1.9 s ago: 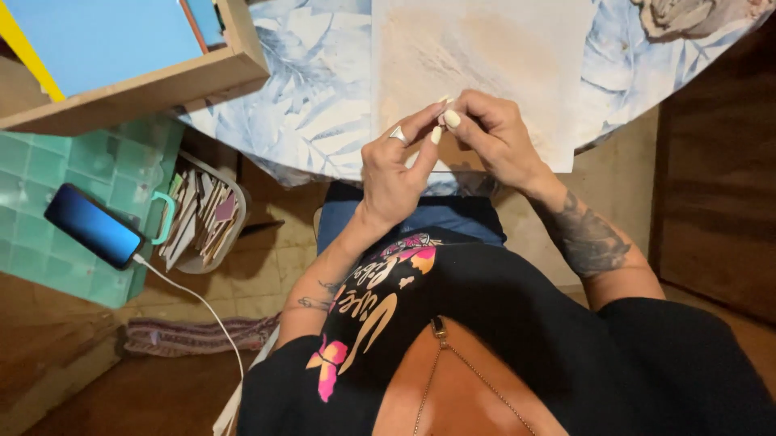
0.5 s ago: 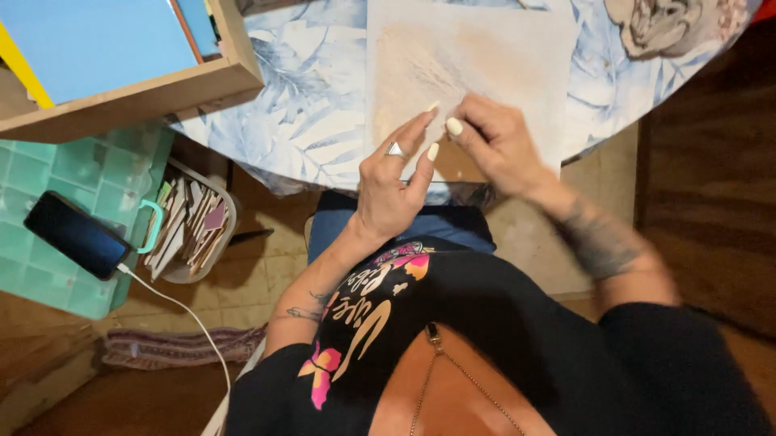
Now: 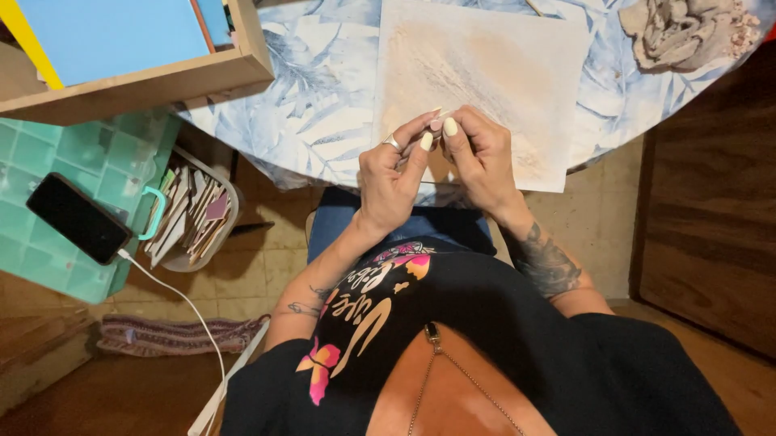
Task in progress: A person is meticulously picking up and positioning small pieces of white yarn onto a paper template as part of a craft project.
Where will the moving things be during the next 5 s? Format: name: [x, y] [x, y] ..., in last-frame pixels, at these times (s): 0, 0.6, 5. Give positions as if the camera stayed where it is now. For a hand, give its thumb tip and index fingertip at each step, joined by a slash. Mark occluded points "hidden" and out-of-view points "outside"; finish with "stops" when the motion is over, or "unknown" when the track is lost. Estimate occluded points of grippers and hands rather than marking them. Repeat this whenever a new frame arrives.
left hand: [423, 142]/[432, 116] [404, 125]/[412, 92] [376, 100]/[386, 89]
right hand: [445, 117]/[438, 146] [500, 32]/[506, 42] outside

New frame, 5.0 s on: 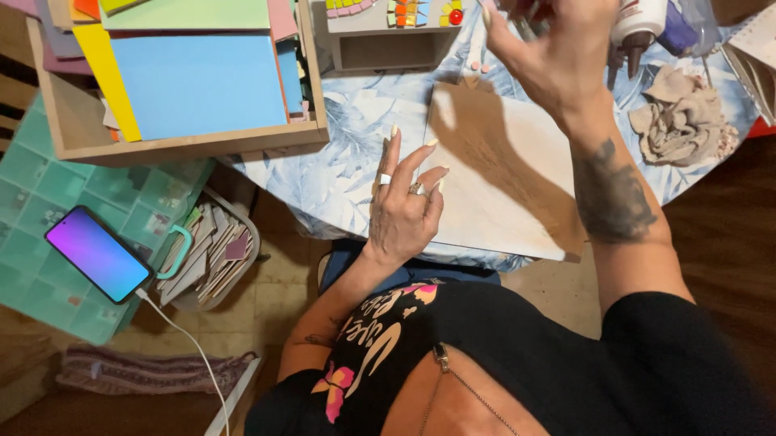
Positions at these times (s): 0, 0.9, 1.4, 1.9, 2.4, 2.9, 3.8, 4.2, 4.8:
left hand: [433, 184]/[441, 175] [494, 210]/[501, 197] [482, 202]/[487, 187] [485, 270]/[494, 236] [477, 273]/[489, 238] [473, 274]/[489, 237] [492, 221]/[499, 193] [498, 221]/[506, 203] [475, 273]/[484, 237]
right hand: [503, 17]/[512, 22] [489, 198]/[504, 185] [485, 191]/[470, 194] [532, 223]/[540, 222] [461, 155]/[474, 162] [469, 156]/[484, 171] [504, 201]/[502, 214] [503, 204]/[505, 220] [463, 131]/[470, 140]

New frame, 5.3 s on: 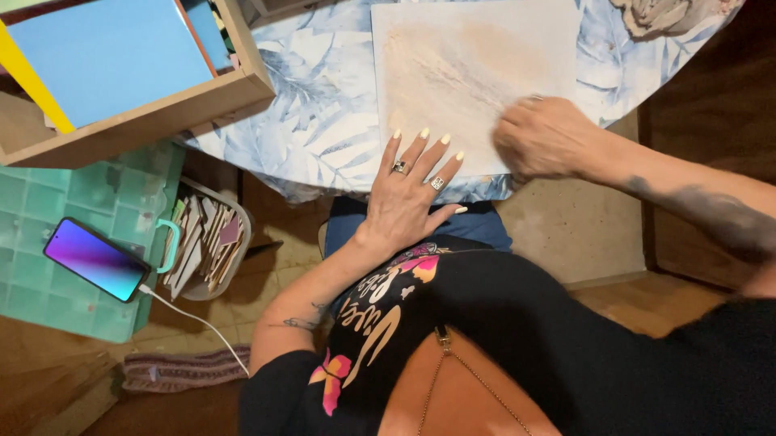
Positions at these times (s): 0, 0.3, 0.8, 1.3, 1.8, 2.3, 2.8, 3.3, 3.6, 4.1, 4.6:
small pink craft piece: hidden hidden hidden [453, 126] hidden hidden hidden hidden [467, 134] [459, 137] hidden
left hand: [461, 206]/[459, 160] [459, 208]/[459, 159] [465, 180]/[456, 144] [449, 138]/[453, 116] [461, 193]/[461, 158] [456, 204]/[458, 163] [458, 207]/[459, 161] [462, 208]/[459, 162] [456, 152]/[448, 120] [459, 146]/[462, 123] [455, 210]/[460, 172]
right hand: [496, 144]/[510, 146] [407, 47]/[424, 58] [511, 108]/[518, 111] [452, 123]/[459, 142] [510, 138]/[521, 140] [430, 81]/[440, 95] [428, 95]/[439, 106] [537, 124]/[543, 115] [473, 125]/[464, 137] [464, 135]/[469, 149] [447, 120]/[455, 128]

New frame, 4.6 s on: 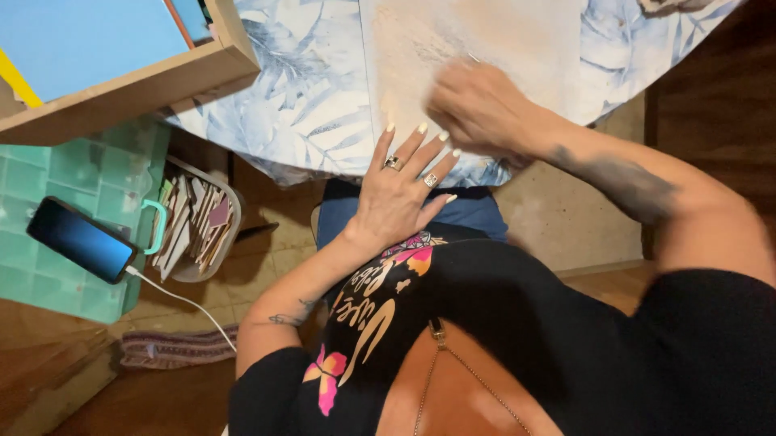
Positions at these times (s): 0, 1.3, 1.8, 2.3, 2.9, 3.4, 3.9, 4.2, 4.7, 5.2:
left hand: [450, 198]/[455, 159] [444, 196]/[455, 159] [443, 199]/[454, 158] [442, 198]/[454, 158] [455, 157]/[452, 123] [456, 140]/[458, 116] [457, 174]/[459, 147] [447, 197]/[453, 159] stops
right hand: [444, 103]/[452, 112] [504, 143]/[502, 137] [457, 124]/[473, 123] unknown

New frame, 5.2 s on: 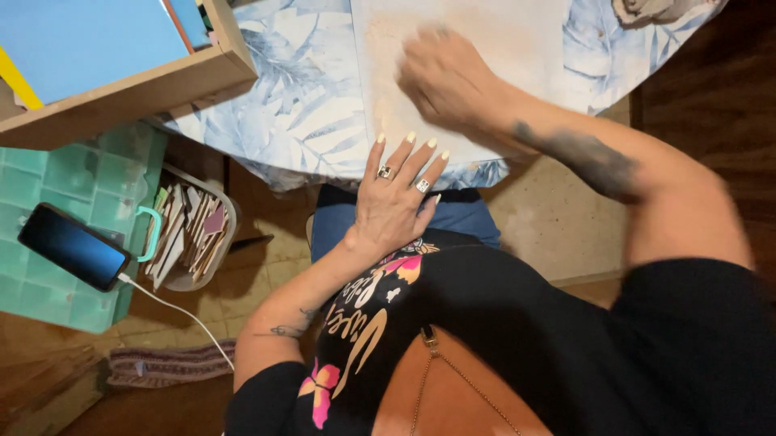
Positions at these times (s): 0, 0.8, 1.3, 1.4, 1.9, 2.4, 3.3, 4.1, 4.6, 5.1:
left hand: [436, 195]/[445, 155] [452, 136]/[455, 112] [455, 156]/[453, 124] [454, 173]/[452, 139] [444, 186]/[446, 145] [441, 190]/[446, 144] [445, 139]/[445, 108] [447, 183]/[445, 147] [441, 193]/[445, 149] [437, 194]/[445, 147]
right hand: [405, 70]/[424, 80] [458, 124]/[460, 145] [481, 125]/[485, 128] [503, 125]/[515, 127] [397, 39]/[414, 56] [421, 87]/[440, 99] [455, 123]/[462, 147] [502, 131]/[511, 134] [428, 88]/[448, 97] [398, 62]/[415, 76]

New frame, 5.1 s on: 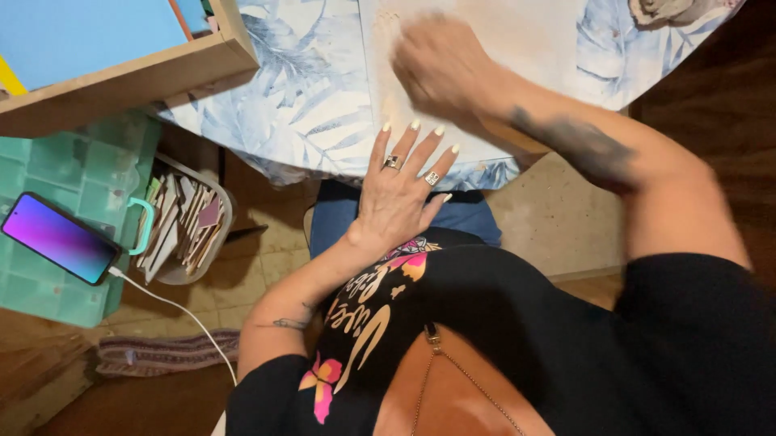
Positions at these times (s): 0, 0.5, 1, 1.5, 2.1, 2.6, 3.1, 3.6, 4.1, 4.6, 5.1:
left hand: [444, 197]/[455, 151] [446, 197]/[458, 151] [441, 191]/[444, 145] [434, 193]/[443, 146] [448, 156]/[439, 114] [440, 133]/[442, 110] [442, 189]/[440, 145] [437, 193]/[440, 145] [435, 193]/[439, 146] [440, 195]/[441, 147] [447, 141]/[448, 111]
right hand: [410, 60]/[426, 75] [555, 114]/[558, 110] [495, 112]/[507, 124] [370, 25]/[389, 40] [473, 112]/[480, 120] [446, 117]/[456, 147] [494, 118]/[504, 127] [438, 94]/[456, 107] [392, 63]/[409, 75] [542, 114]/[541, 103] [453, 121]/[461, 145]

